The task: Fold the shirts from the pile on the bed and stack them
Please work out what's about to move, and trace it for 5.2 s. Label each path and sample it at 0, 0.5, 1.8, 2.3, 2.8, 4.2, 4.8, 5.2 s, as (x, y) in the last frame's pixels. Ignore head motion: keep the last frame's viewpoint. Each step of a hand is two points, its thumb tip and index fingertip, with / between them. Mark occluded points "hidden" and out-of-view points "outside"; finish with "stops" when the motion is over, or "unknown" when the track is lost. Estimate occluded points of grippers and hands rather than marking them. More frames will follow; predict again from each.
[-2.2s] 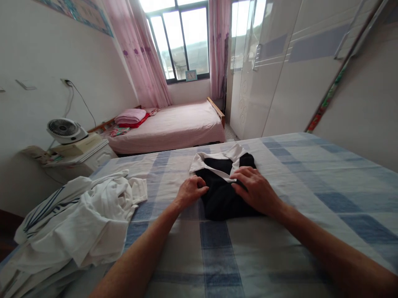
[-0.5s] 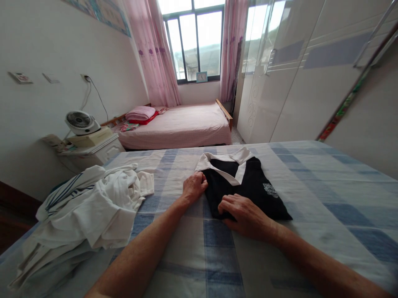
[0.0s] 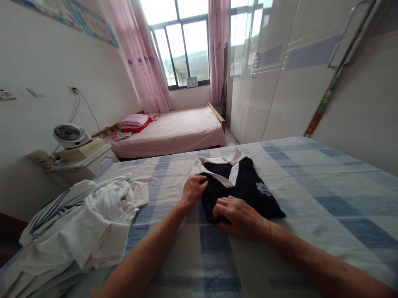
black polo shirt with white collar: (236, 185) (237, 185) (236, 185) (231, 192) (225, 190) (237, 189) stops
left hand: (209, 183)/(209, 183) (214, 175)/(210, 176) (199, 172)/(193, 160) (194, 180)/(194, 176) (204, 206)/(205, 207) (217, 182)/(216, 174) (236, 195)/(231, 177) (236, 197)/(233, 180)
right hand: (222, 222)/(218, 220) (222, 223)/(217, 219) (224, 216)/(218, 215) (204, 175)/(204, 166) unknown

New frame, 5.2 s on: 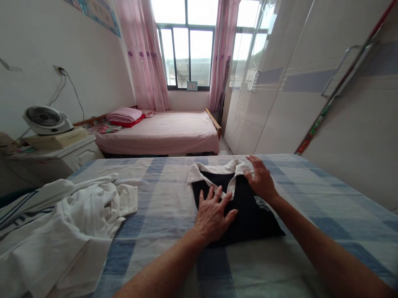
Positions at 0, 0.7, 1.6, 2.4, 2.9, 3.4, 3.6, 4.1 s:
black polo shirt with white collar: (239, 203) (232, 205) (226, 205) (315, 171) (312, 194) (326, 195) (326, 193) (324, 201)
left hand: (237, 212)/(233, 193) (237, 210)/(231, 193) (217, 191)/(219, 186) (214, 190)/(214, 187) (213, 191)/(214, 188) (214, 192)/(214, 189) (215, 192)/(216, 190) (219, 193)/(218, 189)
right hand: (245, 173)/(245, 161) (268, 209)/(267, 201) (240, 209)/(242, 203) (348, 176)/(345, 175) (317, 191)/(320, 179) (270, 185)/(275, 172) (279, 176)/(276, 167) (232, 202)/(228, 194)

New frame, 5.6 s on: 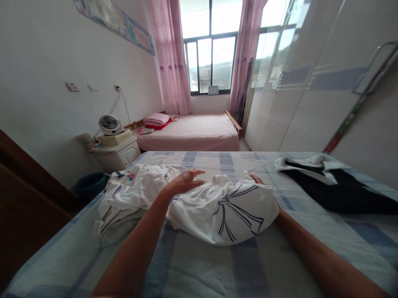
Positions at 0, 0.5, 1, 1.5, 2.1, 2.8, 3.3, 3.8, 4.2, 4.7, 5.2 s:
white T-shirt with bow print: (223, 209) (224, 210) (220, 212) (227, 212) (233, 132) (231, 199) (233, 196) (223, 213) (221, 215) (234, 214) (229, 203)
left hand: (204, 183)/(206, 174) (204, 189)/(199, 184) (185, 203)/(185, 205) (218, 183)/(215, 176) (179, 107)/(182, 106) (207, 190)/(204, 182) (207, 188)/(210, 187) (216, 187)/(216, 180) (203, 174)/(203, 175) (208, 175)/(210, 168) (197, 148)/(196, 148)
right hand: (249, 188)/(248, 174) (256, 174)/(252, 170) (248, 186)/(247, 188) (262, 190)/(251, 177) (303, 138)/(304, 136) (287, 188)/(284, 183) (290, 188)/(286, 187) (278, 183)/(274, 179) (270, 190)/(265, 190) (305, 197)/(300, 190) (290, 158)/(288, 161)

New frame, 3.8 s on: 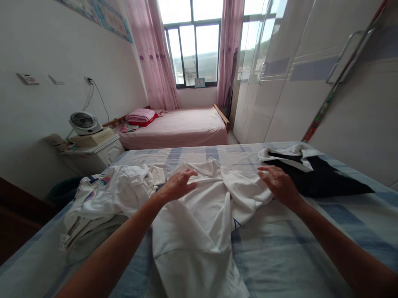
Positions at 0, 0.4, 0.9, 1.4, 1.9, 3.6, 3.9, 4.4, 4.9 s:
white T-shirt with bow print: (205, 211) (206, 212) (218, 210) (213, 200) (216, 186) (226, 190) (229, 190) (223, 190) (220, 195)
left hand: (199, 184)/(200, 177) (188, 171)/(189, 172) (193, 172)/(195, 165) (178, 145)/(177, 145) (191, 193)/(195, 182) (174, 176)/(169, 172) (169, 179)/(169, 172) (186, 171)/(186, 165) (178, 166)/(180, 165)
right hand: (260, 174)/(257, 171) (252, 182)/(248, 183) (285, 186)/(280, 179) (271, 148)/(269, 151) (260, 173)/(261, 167) (283, 171)/(283, 167) (281, 172)/(283, 165) (248, 165)/(246, 156) unknown

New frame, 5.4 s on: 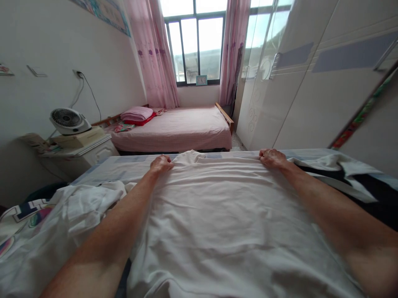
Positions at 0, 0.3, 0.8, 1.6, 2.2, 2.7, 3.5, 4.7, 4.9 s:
white T-shirt with bow print: (227, 219) (225, 217) (234, 224) (239, 217) (235, 189) (238, 190) (234, 195) (240, 208) (242, 208)
pile of light-colored shirts: (59, 232) (59, 232) (59, 232) (59, 232) (59, 232) (59, 232) (43, 228) (16, 260) (16, 260)
left hand: (173, 164)/(169, 164) (173, 153)/(173, 152) (181, 183)/(182, 175) (168, 265)/(176, 263) (166, 223)/(156, 206) (138, 219)/(148, 213) (80, 231)/(95, 233) (126, 266)/(140, 249) (131, 263)/(142, 245)
right hand: (262, 157)/(259, 157) (265, 150)/(268, 148) (263, 175)/(257, 168) (341, 229)/(335, 228) (323, 209)/(316, 191) (346, 202)/(332, 192) (355, 233)/(337, 215) (212, 187)/(209, 190) (195, 197)/(196, 189)

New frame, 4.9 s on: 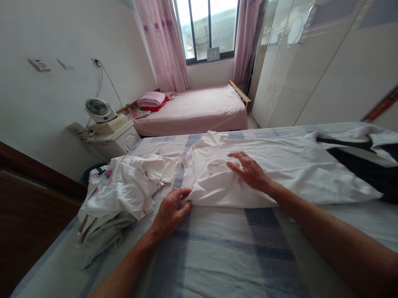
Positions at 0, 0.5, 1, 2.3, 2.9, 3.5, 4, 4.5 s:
white T-shirt with bow print: (267, 170) (264, 170) (255, 170) (254, 169) (255, 168) (253, 172) (250, 173) (257, 173)
left hand: (189, 201)/(193, 192) (186, 205)/(196, 196) (190, 203)/(192, 186) (192, 208)/(194, 192) (170, 195)/(183, 185) (197, 172)/(201, 165) (195, 169)/(197, 167) (231, 178)/(235, 176)
right hand: (228, 162)/(227, 158) (227, 166)/(225, 164) (211, 154)/(213, 157) (266, 165)/(259, 156) (362, 189)/(346, 182) (322, 175)/(307, 170) (327, 171)/(323, 171) (339, 174)/(331, 173)

